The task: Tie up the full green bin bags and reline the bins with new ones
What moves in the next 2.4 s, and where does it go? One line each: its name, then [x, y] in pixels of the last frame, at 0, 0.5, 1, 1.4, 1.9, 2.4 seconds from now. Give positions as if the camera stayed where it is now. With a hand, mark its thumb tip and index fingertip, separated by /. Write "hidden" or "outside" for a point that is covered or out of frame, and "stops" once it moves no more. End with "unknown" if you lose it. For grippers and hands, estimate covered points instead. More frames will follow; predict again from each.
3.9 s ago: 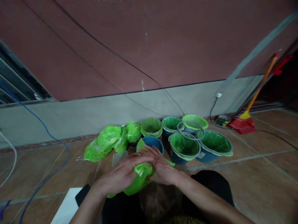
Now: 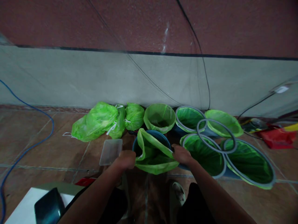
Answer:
left hand: [134, 164]/[133, 164] [143, 153]/[141, 143] [133, 151]/[131, 145] [141, 153]/[145, 143] [145, 154]/[149, 148] [146, 148]/[147, 147]
right hand: [174, 154]/[172, 150] [170, 145]/[169, 148] [180, 152]/[180, 148] [166, 150]/[163, 146] [165, 146]/[163, 148] [170, 145]/[168, 138]

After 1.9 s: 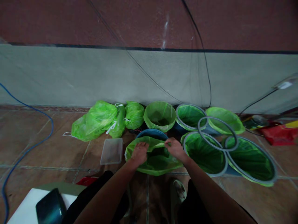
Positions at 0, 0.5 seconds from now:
left hand: [146, 153]/[149, 147] [146, 147]/[148, 145]
right hand: [165, 145]/[164, 146] [171, 143]/[168, 137]

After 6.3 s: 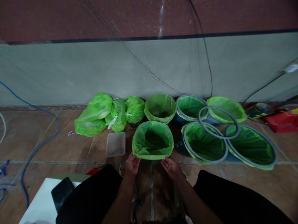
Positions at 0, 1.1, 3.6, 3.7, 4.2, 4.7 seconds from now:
green bin bag: [153, 141] [153, 141] [147, 138] [148, 138] [146, 140] [147, 137]
blue plastic bin: [153, 143] [153, 144] [147, 140] stops
left hand: [137, 157]/[135, 153] [134, 148]/[132, 145] [149, 157]/[152, 146] [154, 157]/[155, 145] [157, 157]/[159, 154] [141, 157]/[146, 147]
right hand: [166, 159]/[168, 157] [170, 153]/[172, 153] [173, 143]/[171, 144] [172, 142]/[170, 143] [164, 141]/[164, 139] unknown

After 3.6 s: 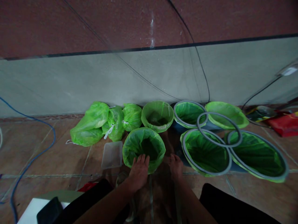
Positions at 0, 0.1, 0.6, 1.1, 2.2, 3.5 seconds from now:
left hand: [146, 171]/[149, 158] [151, 171]/[152, 157] [155, 170]/[157, 166] [137, 171]/[143, 158] [139, 172]/[143, 165] [152, 154]/[152, 148]
right hand: [172, 153]/[169, 154] [171, 153]/[169, 153] [162, 151]/[162, 149] unknown

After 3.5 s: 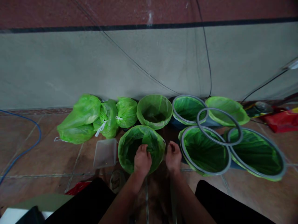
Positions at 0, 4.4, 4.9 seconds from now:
grey plastic bin ring: [219, 126] [175, 123] [141, 154]
left hand: [148, 153]/[148, 146] [118, 126]/[125, 127] [117, 148]/[118, 146]
right hand: [170, 145]/[170, 142] [194, 141]/[195, 143] [162, 155]/[162, 154]

